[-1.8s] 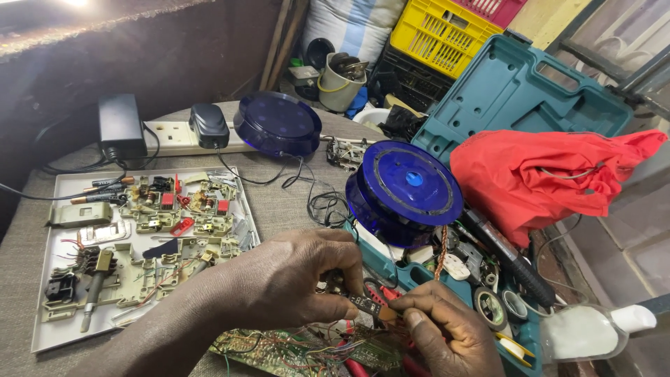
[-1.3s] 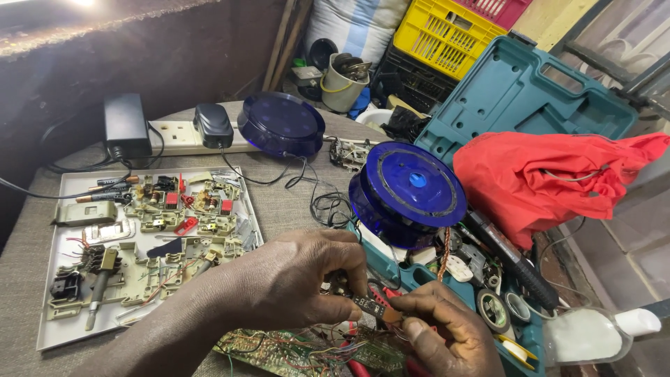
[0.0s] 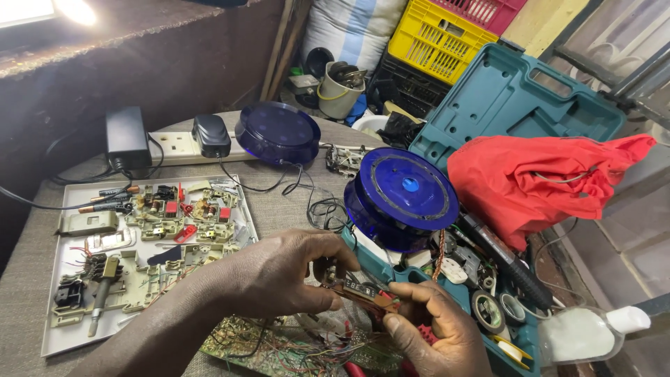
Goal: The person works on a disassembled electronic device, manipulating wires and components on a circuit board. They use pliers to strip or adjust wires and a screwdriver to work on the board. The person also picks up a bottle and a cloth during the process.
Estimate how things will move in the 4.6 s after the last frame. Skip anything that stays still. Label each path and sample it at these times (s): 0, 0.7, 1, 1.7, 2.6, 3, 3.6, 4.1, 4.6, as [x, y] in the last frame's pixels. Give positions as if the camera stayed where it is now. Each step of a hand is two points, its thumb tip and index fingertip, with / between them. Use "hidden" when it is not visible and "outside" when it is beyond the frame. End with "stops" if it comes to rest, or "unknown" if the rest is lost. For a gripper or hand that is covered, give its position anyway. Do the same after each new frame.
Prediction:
narrow brown digit display board: [361, 292] [361, 274] [354, 275] hidden [342, 268] stops
small green circuit board: hidden [377, 351] [377, 351] [384, 334] [384, 334] [380, 331] [383, 329] [383, 334] [385, 322]
left hand: [340, 306]/[355, 271] [344, 280]/[344, 264] [332, 286]/[338, 263] [381, 335]/[352, 319] [329, 310]/[329, 309] [334, 309]/[333, 321] [353, 328]/[332, 325] [363, 352]/[345, 337] [366, 332]/[344, 331]
right hand: [388, 320]/[389, 289] [393, 312]/[385, 295] [392, 312]/[387, 295] [398, 312]/[400, 275] [396, 323]/[385, 280] [390, 327]/[383, 285] [401, 317]/[397, 283] [404, 312]/[399, 284] [384, 315]/[377, 279]

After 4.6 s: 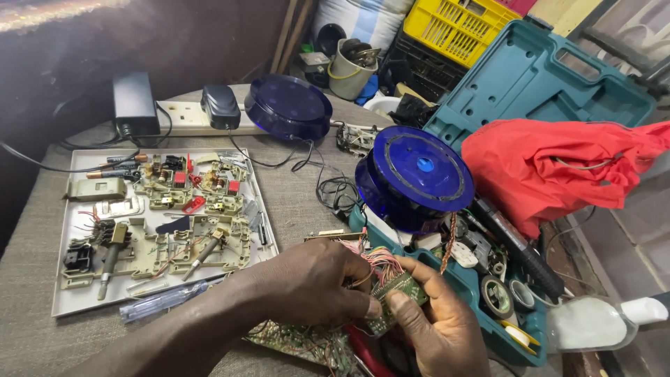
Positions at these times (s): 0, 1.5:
left hand: [376, 310]/[353, 308] [385, 286]/[355, 308]

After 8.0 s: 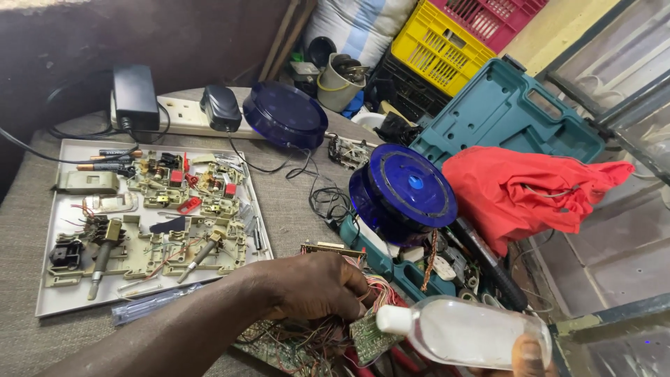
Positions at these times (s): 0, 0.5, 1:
clear plastic bottle with white cap: hidden [501, 333] [576, 376]
left hand: [358, 315]/[374, 314] [360, 308]/[372, 310] [354, 317]/[359, 318]

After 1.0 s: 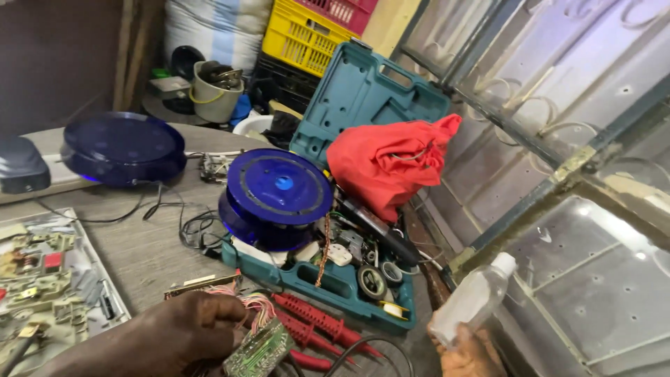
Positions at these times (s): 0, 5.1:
clear plastic bottle with white cap: [473, 299] [435, 289]
left hand: [247, 340]/[255, 337] outside/[231, 339]

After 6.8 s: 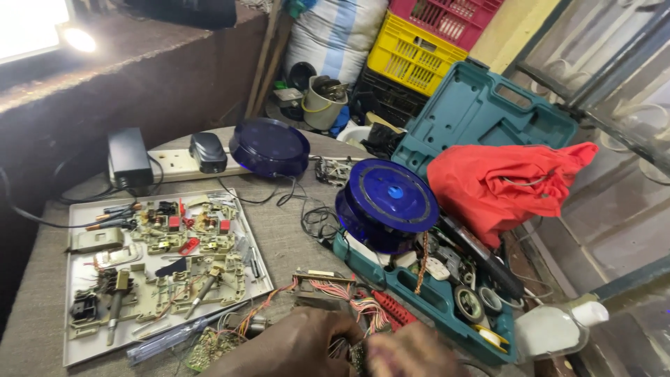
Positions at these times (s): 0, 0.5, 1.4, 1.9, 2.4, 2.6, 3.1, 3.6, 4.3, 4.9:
small green circuit board: [359, 357] [362, 361] [358, 358] [372, 351] [370, 342] [369, 342] [369, 339] [370, 336] [363, 340] [359, 340]
maroon cloth: [394, 361] [392, 364] [391, 362] [411, 363] outside outside outside [398, 370] [384, 372] [364, 368]
left hand: [345, 371]/[364, 351] [349, 374]/[364, 352] [341, 372]/[361, 345] [345, 372]/[360, 343] [348, 369]/[357, 346] [344, 367]/[355, 342] [346, 368]/[357, 343] [349, 359]/[364, 346] [351, 359]/[364, 342] [325, 355]/[357, 338]
right hand: [378, 356]/[373, 344] [384, 358]/[376, 346] [374, 355]/[373, 338] [408, 345]/[415, 328] outside/[356, 362] outside/[352, 363] [363, 370]/[353, 367] [400, 351]/[402, 335] [374, 344]/[368, 331] [351, 348]/[348, 333]

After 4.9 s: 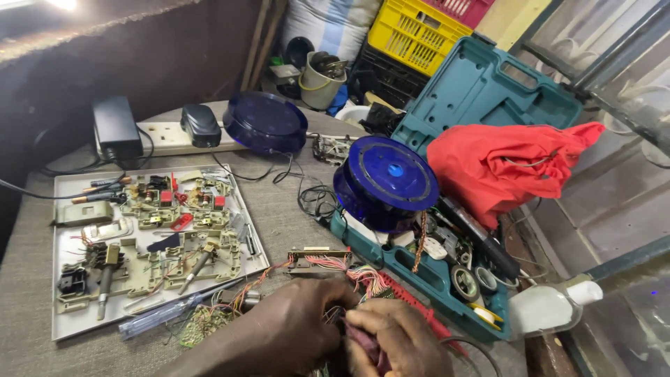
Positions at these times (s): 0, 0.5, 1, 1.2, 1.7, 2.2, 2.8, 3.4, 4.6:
small green circuit board: [361, 319] [359, 319] [368, 316] [364, 319] [356, 322] [370, 308] [364, 313] [366, 302] [370, 305]
maroon cloth: [366, 346] [388, 341] [391, 343] [387, 343] [386, 338] [400, 345] [391, 346] [389, 350] hidden
left hand: [327, 333]/[359, 316] [338, 338]/[362, 311] [349, 335]/[358, 311] [349, 336]/[358, 324] [340, 337]/[355, 314] [341, 325]/[354, 302] [343, 331]/[351, 315] [341, 328]/[355, 306] [339, 334]/[358, 317]
right hand: [354, 326]/[350, 312] [390, 327]/[387, 305] [399, 311]/[404, 296] [393, 307]/[391, 295] [385, 314]/[381, 302] [420, 323]/[425, 311] [383, 315]/[384, 306] [422, 329]/[412, 318] unknown

